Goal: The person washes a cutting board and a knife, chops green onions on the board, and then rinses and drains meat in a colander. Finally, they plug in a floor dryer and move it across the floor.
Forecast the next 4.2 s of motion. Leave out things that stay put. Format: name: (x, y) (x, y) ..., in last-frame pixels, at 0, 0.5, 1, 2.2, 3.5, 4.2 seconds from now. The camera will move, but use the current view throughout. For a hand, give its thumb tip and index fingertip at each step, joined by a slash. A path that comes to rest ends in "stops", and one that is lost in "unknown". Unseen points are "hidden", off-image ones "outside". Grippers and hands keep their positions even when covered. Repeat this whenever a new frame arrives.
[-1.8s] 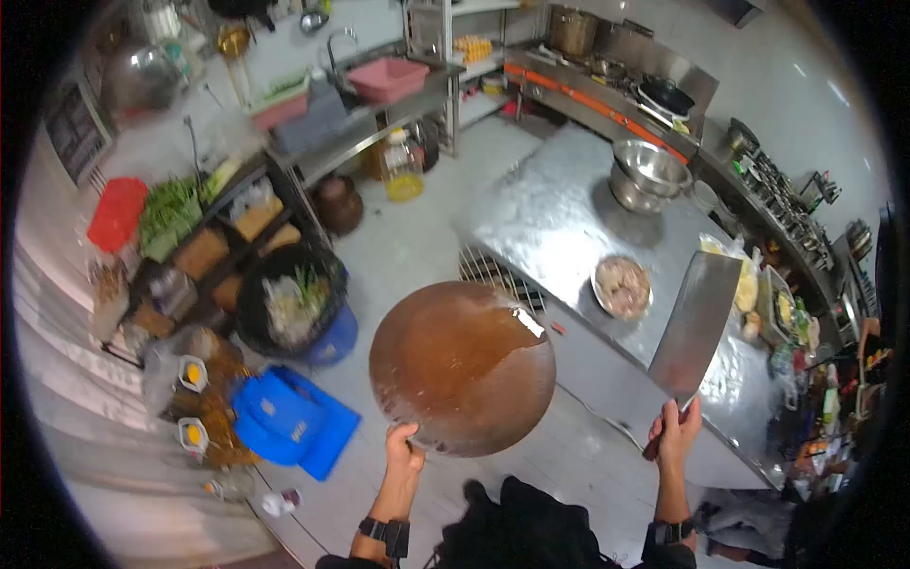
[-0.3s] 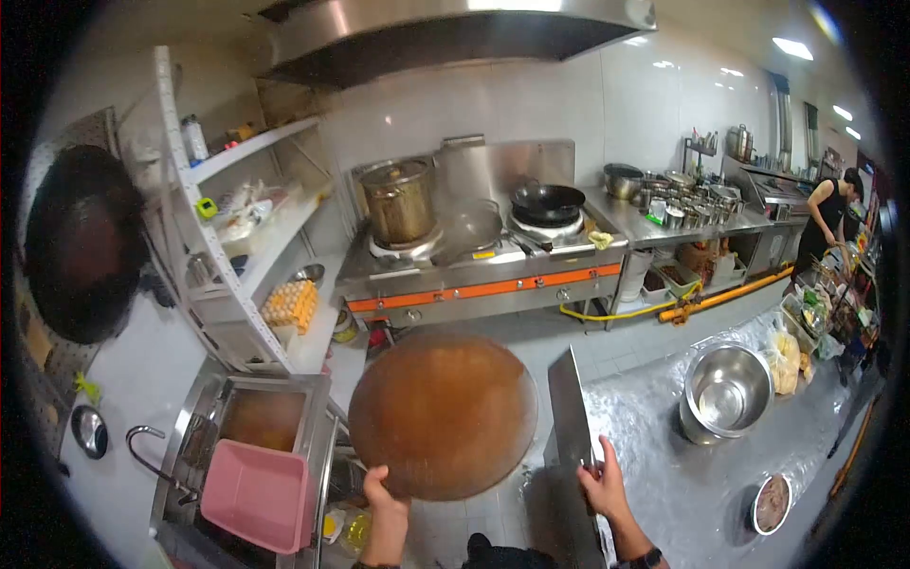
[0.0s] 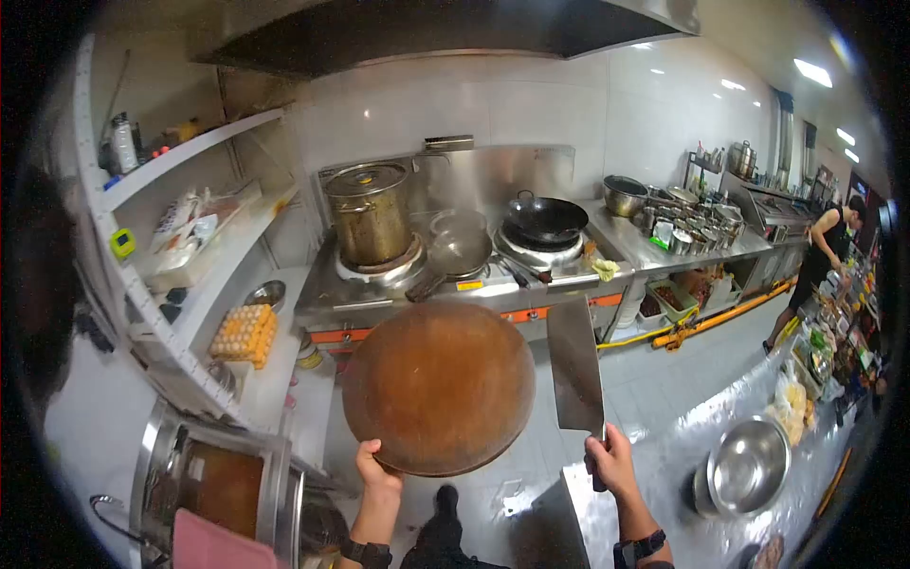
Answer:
round wooden cutting board: (438, 387) (459, 230) (467, 195) (454, 205) (457, 200) (460, 211)
steel cleaver: (577, 373) (536, 229) (480, 166) (439, 182) (517, 178) (459, 192)
left hand: (379, 445)/(385, 425) (429, 259)/(432, 256) (447, 211)/(445, 215) (441, 219)/(442, 222) (443, 218)/(443, 219) (434, 220)/(439, 226)
right hand: (589, 439)/(589, 435) (554, 256)/(557, 260) (484, 175)/(485, 174) (457, 188)/(457, 189) (528, 192)/(529, 191) (478, 195)/(481, 199)

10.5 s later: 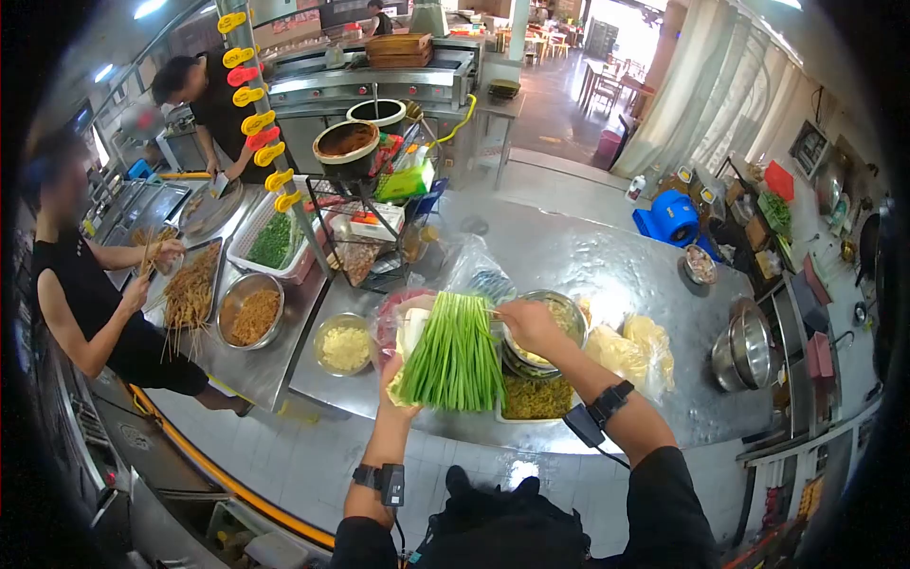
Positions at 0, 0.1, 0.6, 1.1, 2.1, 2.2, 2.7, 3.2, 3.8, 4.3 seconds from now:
bunch of green onions: (454, 353) (448, 352) (636, 375) (742, 494) (782, 370) (779, 364) (750, 367) stops
napa cabbage: (408, 346) (403, 343) (500, 331) (684, 412) (730, 403) (730, 403) (730, 403) (730, 403) hidden hidden
bamboo skewer: (491, 310) (486, 307) (704, 378) hidden hidden (794, 374) hidden hidden hidden hidden
left hand: (390, 353)/(418, 338) (388, 359)/(408, 348) (477, 353)/(494, 320) (686, 408)/(688, 400) (793, 380)/(790, 356) (795, 373)/(794, 352) (767, 356)/(766, 342) (760, 346)/(759, 336) stops
right hand: (506, 318)/(500, 311) (503, 316)/(498, 309) (701, 399)/(707, 385) (750, 516)/(747, 516) (800, 385)/(797, 382) (798, 380)/(795, 379) (769, 354)/(767, 355) (768, 343)/(764, 340) stops

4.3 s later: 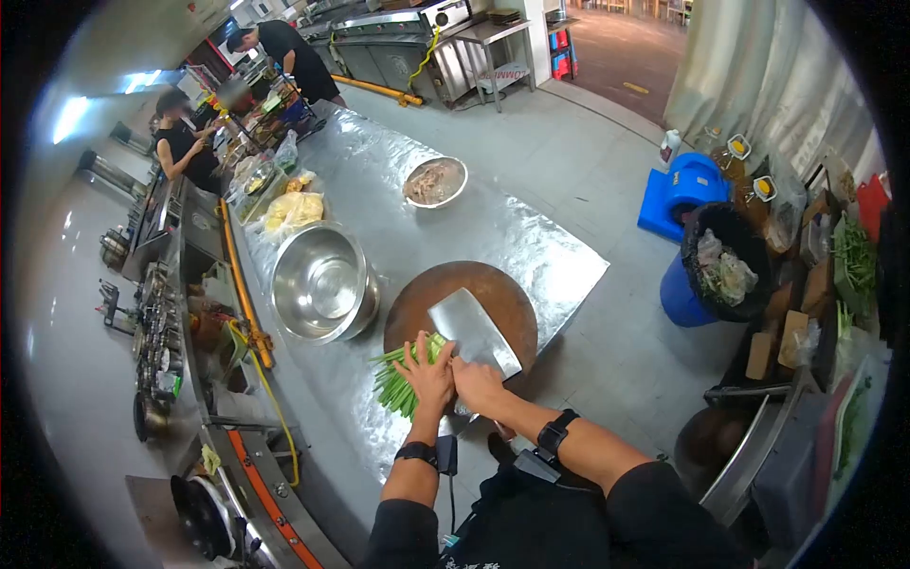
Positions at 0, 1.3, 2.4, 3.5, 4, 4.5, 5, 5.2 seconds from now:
steel cleaver: (475, 333) (475, 333) (475, 333) (475, 333) (482, 338) (518, 324) (497, 330) (494, 332)
bunch of green onions: (408, 373) (406, 374) (401, 373) (411, 359) (410, 368) (435, 362) stops
bamboo skewer: hidden (450, 361) (425, 325) hidden hidden hidden hidden hidden
left hand: (451, 362)/(452, 345) (444, 360)/(448, 349) (438, 355)/(440, 339) (440, 360)/(397, 329) (437, 362)/(411, 345) (474, 353)/(444, 327) (462, 373)/(430, 346) (460, 369)/(433, 346)
right hand: (458, 375)/(463, 370) (461, 377)/(464, 372) (455, 354)/(456, 350) (733, 271)/(733, 283) (499, 411)/(508, 398) (561, 386)/(568, 385) (549, 382)/(559, 378) (547, 381)/(556, 375)

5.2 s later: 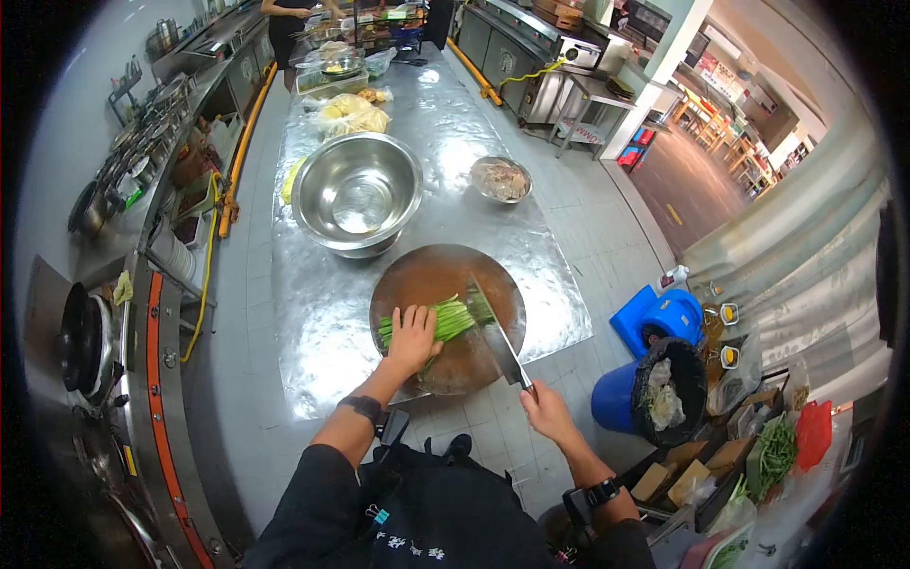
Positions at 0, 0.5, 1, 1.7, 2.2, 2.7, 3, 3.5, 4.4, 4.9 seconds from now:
steel cleaver: (496, 331) (493, 326) (466, 339) (462, 335) (474, 330) (465, 328) (475, 330) (434, 337) (452, 329) (508, 301)
left hand: (440, 346)/(430, 312) (443, 354)/(422, 308) (431, 348)/(419, 316) (431, 346)/(421, 317) (431, 346)/(423, 317) (422, 341)/(418, 314) (433, 354)/(413, 305) (407, 354)/(388, 317) (403, 352)/(394, 323) (421, 354)/(405, 321)
right hand: (522, 396)/(529, 395) (518, 399)/(525, 396) (509, 406)/(513, 412) (502, 406)/(511, 405) (505, 400)/(516, 403) (484, 395)/(496, 399) (496, 392)/(507, 396) (468, 399)/(482, 403) (482, 391)/(490, 402) (517, 362)/(526, 356)

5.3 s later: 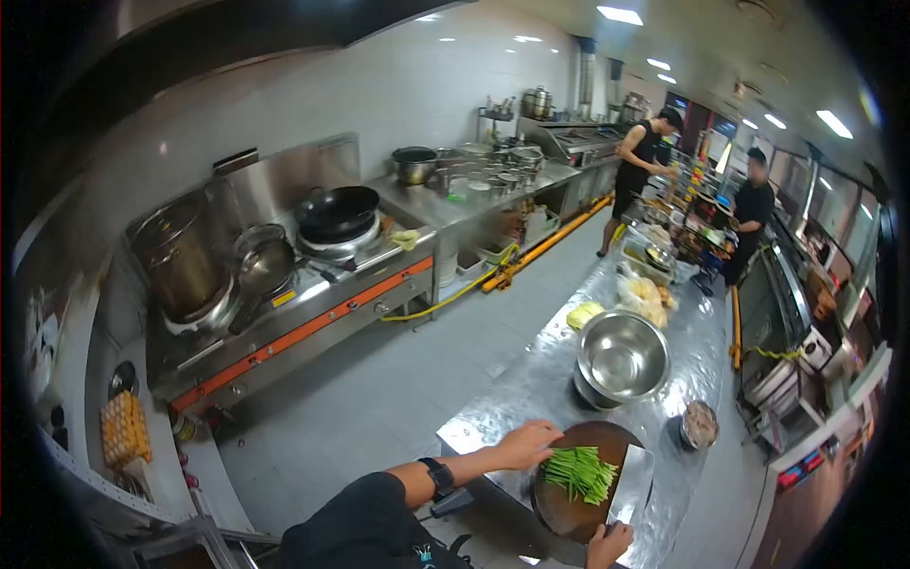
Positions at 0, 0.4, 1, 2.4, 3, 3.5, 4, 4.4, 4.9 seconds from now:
steel cleaver: (630, 486) (601, 463) hidden hidden hidden hidden hidden hidden hidden
steel colander with black handle: (266, 266) (266, 266) (266, 266) (262, 260) (257, 250) (250, 218) (256, 228) (258, 228) (242, 214)
dark perforated skimmer: hidden hidden hidden (277, 258) (261, 219) (268, 215) (282, 171) (286, 177) (288, 182)
left hand: (547, 452)/(559, 436) (381, 411)/(382, 403) (248, 309)/(239, 293) (291, 291)/(295, 292) (288, 290)/(284, 293) (275, 262)/(271, 263) (268, 249)/(271, 252) (265, 249)/(269, 249) (260, 254)/(253, 250)
right hand: (599, 529)/(615, 525) (514, 469)/(528, 461) (370, 353)/(373, 352) (300, 283)/(302, 289) (283, 243)/(285, 245) (285, 241)/(289, 246) (312, 207)/(315, 202) (314, 218)/(315, 216) (318, 224)/(319, 223)

